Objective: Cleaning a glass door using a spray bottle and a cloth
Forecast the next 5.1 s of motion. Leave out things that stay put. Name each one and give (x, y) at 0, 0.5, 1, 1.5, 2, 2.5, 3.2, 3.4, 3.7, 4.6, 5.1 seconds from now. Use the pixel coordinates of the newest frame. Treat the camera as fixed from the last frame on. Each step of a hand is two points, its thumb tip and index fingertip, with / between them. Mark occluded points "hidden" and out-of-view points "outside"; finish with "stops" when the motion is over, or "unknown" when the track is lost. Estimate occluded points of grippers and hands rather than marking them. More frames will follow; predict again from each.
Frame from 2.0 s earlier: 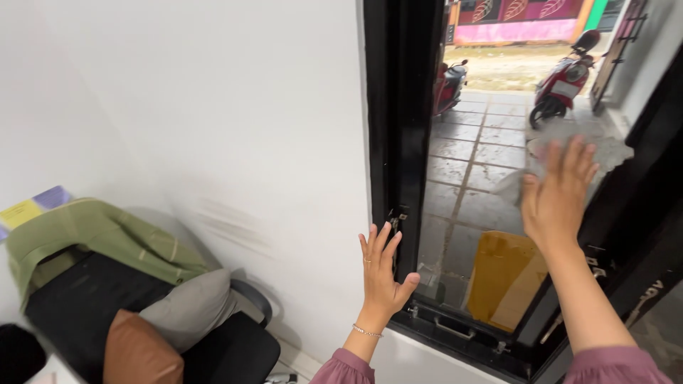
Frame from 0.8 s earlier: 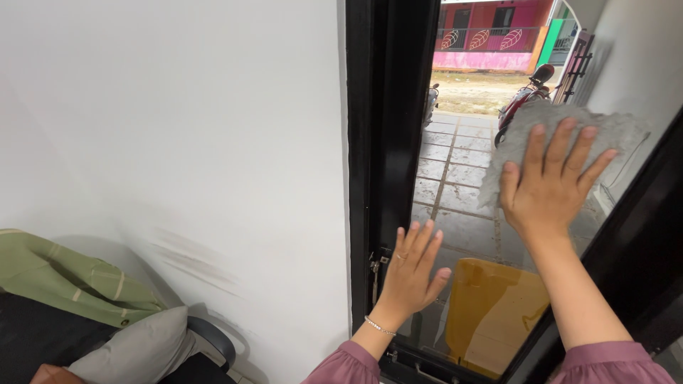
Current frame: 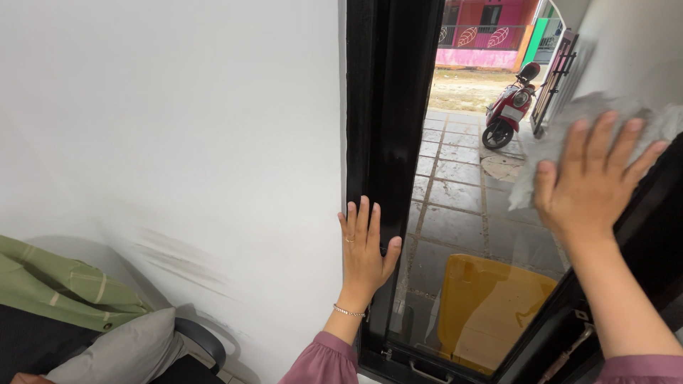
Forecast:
gray and pink cleaning cloth: (592, 144) (538, 196) (518, 201) (574, 174) (464, 163) (643, 71) outside outside (557, 46) (657, 51) outside
left hand: (397, 236)/(377, 207) (395, 241)/(373, 211) (386, 245)/(365, 216) (389, 249)/(368, 220) (400, 256)/(382, 225) (397, 251)/(381, 222) (395, 245)/(378, 216) (387, 248)/(372, 220) (392, 247)/(375, 219) (401, 253)/(383, 224) (387, 256)/(370, 228)
right hand: (544, 160)/(587, 121) (513, 210)/(514, 177) (483, 211)/(495, 182) (536, 185)/(569, 153) (431, 193)/(429, 161) (578, 88)/(631, 33) (570, 1)/outside outside (500, 80)/(527, 5) (584, 66)/(659, 8) outside

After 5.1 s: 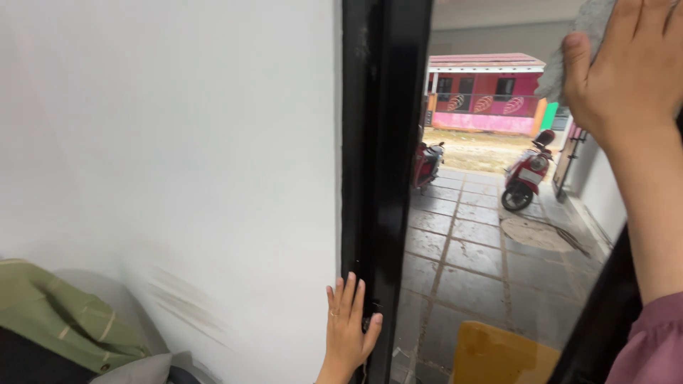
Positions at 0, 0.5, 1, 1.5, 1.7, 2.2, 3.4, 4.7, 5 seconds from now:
gray and pink cleaning cloth: (598, 37) (455, 137) (490, 37) (548, 57) (489, 156) (577, 181) (468, 305) (521, 339) (452, 361)
left hand: (378, 314)/(361, 283) (377, 317)/(360, 287) (386, 324)/(371, 294) (392, 327)/(376, 297) (401, 334)/(384, 301) (408, 344)/(392, 312) (390, 344)/(374, 313) (397, 357)/(380, 325) (399, 360)/(384, 327)
right hand: (572, 39)/outside (420, 158)/(422, 112) (448, 62)/(456, 8) (537, 52)/(562, 23) (449, 178)/(465, 127) (523, 198)/(557, 158) (433, 311)/(447, 284) (484, 337)/(518, 317) (428, 364)/(432, 338)

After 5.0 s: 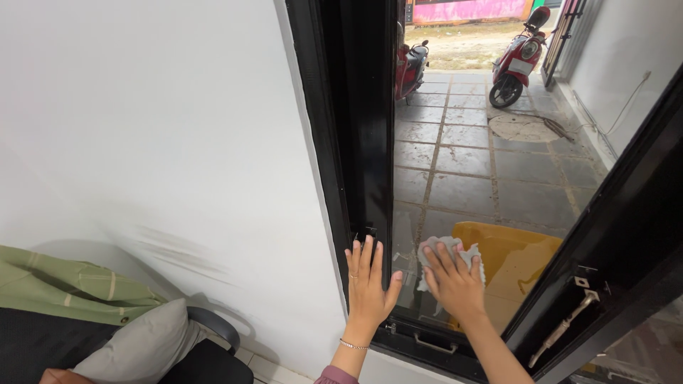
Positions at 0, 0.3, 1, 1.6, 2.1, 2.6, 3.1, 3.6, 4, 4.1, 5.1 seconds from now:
gray and pink cleaning cloth: (450, 263) (498, 281) (535, 191) (433, 250) (437, 197) (469, 265) (514, 226) (510, 231) (420, 257) (424, 261) (517, 209)
left hand: (399, 272)/(380, 245) (400, 272)/(381, 245) (389, 277)/(370, 251) (378, 285)/(358, 260) (376, 290)/(355, 265) (391, 283)/(371, 258) (387, 285)/(369, 260) (393, 260)/(377, 235) (388, 253)/(373, 228) (388, 254)/(373, 229) (393, 256)/(377, 227)
right hand: (427, 270)/(429, 246) (468, 286)/(484, 259) (487, 200)/(519, 173) (416, 262)/(402, 241) (405, 210)/(408, 181) (455, 272)/(445, 247) (483, 237)/(505, 210) (476, 237)/(497, 210) (405, 264)/(390, 243) (410, 267)/(398, 245) (480, 214)/(500, 187)

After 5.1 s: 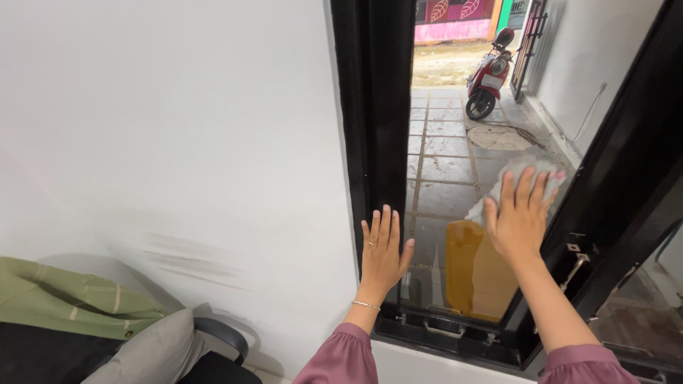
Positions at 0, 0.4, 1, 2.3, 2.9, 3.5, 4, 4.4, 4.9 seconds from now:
gray and pink cleaning cloth: (520, 189) (537, 181) outside outside outside outside outside outside outside
left hand: (413, 239)/(398, 212) (446, 219)/(430, 192) (546, 227)/(529, 199) (619, 256)/(603, 224) (629, 264)/(618, 232) (626, 284)/(611, 249) (656, 262)/(646, 227) outside outside
right hand: (487, 197)/(503, 171) (517, 190)/(527, 159) outside outside (680, 226)/outside outside outside outside outside

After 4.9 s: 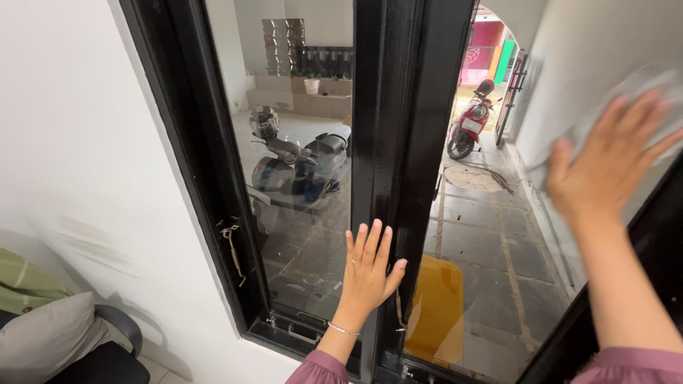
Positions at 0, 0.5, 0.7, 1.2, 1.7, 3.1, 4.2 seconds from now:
gray and pink cleaning cloth: (614, 126) (575, 228) (616, 173) (567, 169) (513, 162) (508, 96) (510, 125)
left hand: (404, 260)/(390, 231) (408, 262)/(394, 232) (411, 263)/(397, 233) (414, 255)/(397, 224) (428, 217)/(406, 185) (414, 197)/(395, 167) (413, 198)/(394, 167)
right hand: (565, 140)/(624, 102) (529, 235)/(567, 202) (561, 185)/(608, 148) (515, 182)/(546, 142) (475, 179)/(488, 141) (456, 115)/(478, 69) (472, 138)/(488, 95)

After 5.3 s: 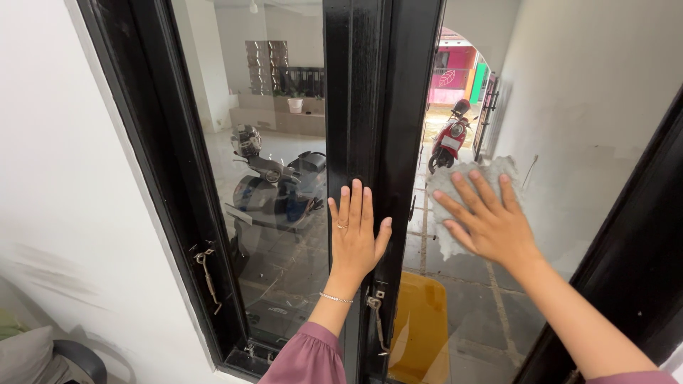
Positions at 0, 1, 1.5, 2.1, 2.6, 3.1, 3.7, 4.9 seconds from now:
gray and pink cleaning cloth: (475, 201) (558, 212) (474, 211) (617, 90) (487, 125) (480, 94) (608, 92) (508, 248)
left hand: (390, 218)/(368, 190) (390, 218)/(370, 190) (388, 218)/(370, 189) (380, 216)/(369, 189) (380, 217)/(369, 190) (379, 217)/(368, 189) (378, 217)/(369, 190) (395, 237)/(388, 210)
right hand: (441, 221)/(437, 190) (505, 231)/(519, 192) (450, 223)/(441, 193) (588, 102)/(621, 53) (453, 140)/(446, 102) (440, 107)/(437, 66) (562, 107)/(578, 57) (474, 251)/(485, 225)

